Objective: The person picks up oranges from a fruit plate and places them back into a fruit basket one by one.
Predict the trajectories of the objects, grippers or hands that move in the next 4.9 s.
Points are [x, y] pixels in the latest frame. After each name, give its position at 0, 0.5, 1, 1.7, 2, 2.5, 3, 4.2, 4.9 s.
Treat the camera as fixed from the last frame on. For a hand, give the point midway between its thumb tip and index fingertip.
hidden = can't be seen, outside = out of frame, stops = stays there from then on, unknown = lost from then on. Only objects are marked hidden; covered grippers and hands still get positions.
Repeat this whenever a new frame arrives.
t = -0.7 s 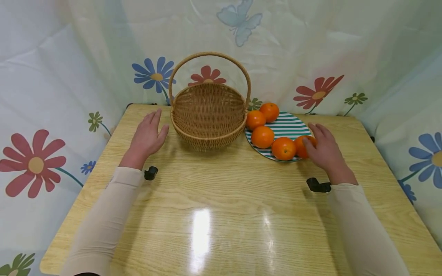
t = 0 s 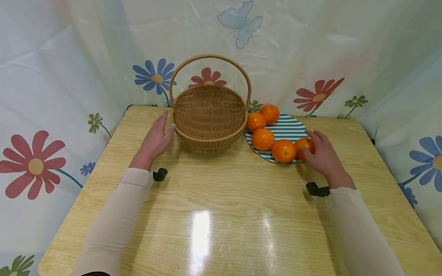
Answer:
orange: [304, 149] [304, 148] [303, 148] [307, 144] [308, 141] [305, 132] [296, 127] [268, 113] [249, 110]
right hand: [313, 138] [310, 143] [309, 146] [314, 142] [317, 138] [314, 129] [306, 123] [277, 111] [259, 110]

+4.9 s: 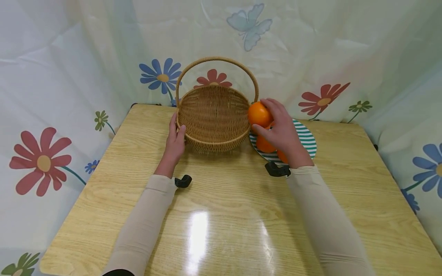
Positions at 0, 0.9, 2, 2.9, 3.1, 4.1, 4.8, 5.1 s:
orange: [260, 115] [206, 126] stops
right hand: [266, 113] [253, 115] [268, 124] [281, 134] [283, 135] [290, 144] [291, 148] [293, 147]

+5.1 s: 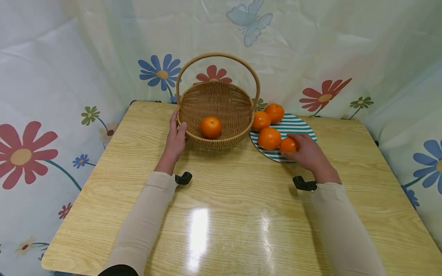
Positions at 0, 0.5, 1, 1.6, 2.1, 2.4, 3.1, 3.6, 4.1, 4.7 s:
orange: [289, 147] [294, 140] [293, 129] [286, 119] [276, 115] [270, 114] [258, 112] [251, 112] [241, 113] [213, 130]
right hand: [294, 144] [299, 136] [298, 125] [290, 116] [281, 112] [275, 110] [263, 110] [255, 111] [250, 111] [257, 115]

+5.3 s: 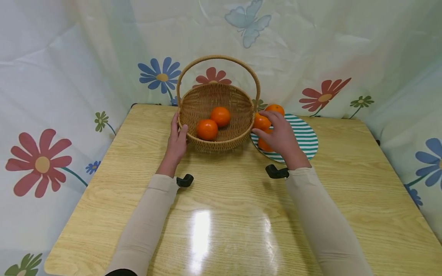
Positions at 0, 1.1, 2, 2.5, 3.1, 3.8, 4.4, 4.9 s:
orange: [268, 141] [268, 141] [269, 142] [268, 142] [268, 141] [271, 137] [271, 132] [269, 126]
right hand: [265, 121] [272, 130] [275, 137] [274, 138] [274, 137] [276, 133] [276, 127] [274, 123]

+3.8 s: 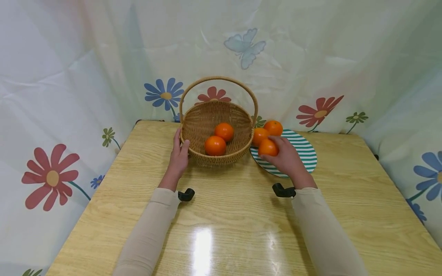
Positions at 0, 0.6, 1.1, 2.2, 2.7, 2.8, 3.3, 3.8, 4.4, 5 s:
orange: [269, 150] [268, 144] [266, 138] [261, 132] [257, 130] [255, 130] [249, 129] [242, 129] [223, 146] [223, 146]
right hand: [274, 146] [274, 140] [271, 136] [267, 128] [263, 126] [262, 126] [256, 126] [250, 126] [248, 129] [252, 132]

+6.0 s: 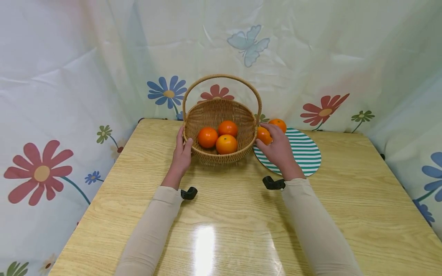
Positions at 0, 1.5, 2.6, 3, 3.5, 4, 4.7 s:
right hand: [268, 132] [270, 132] [267, 135] [268, 136] [270, 137] [271, 138] [275, 139]

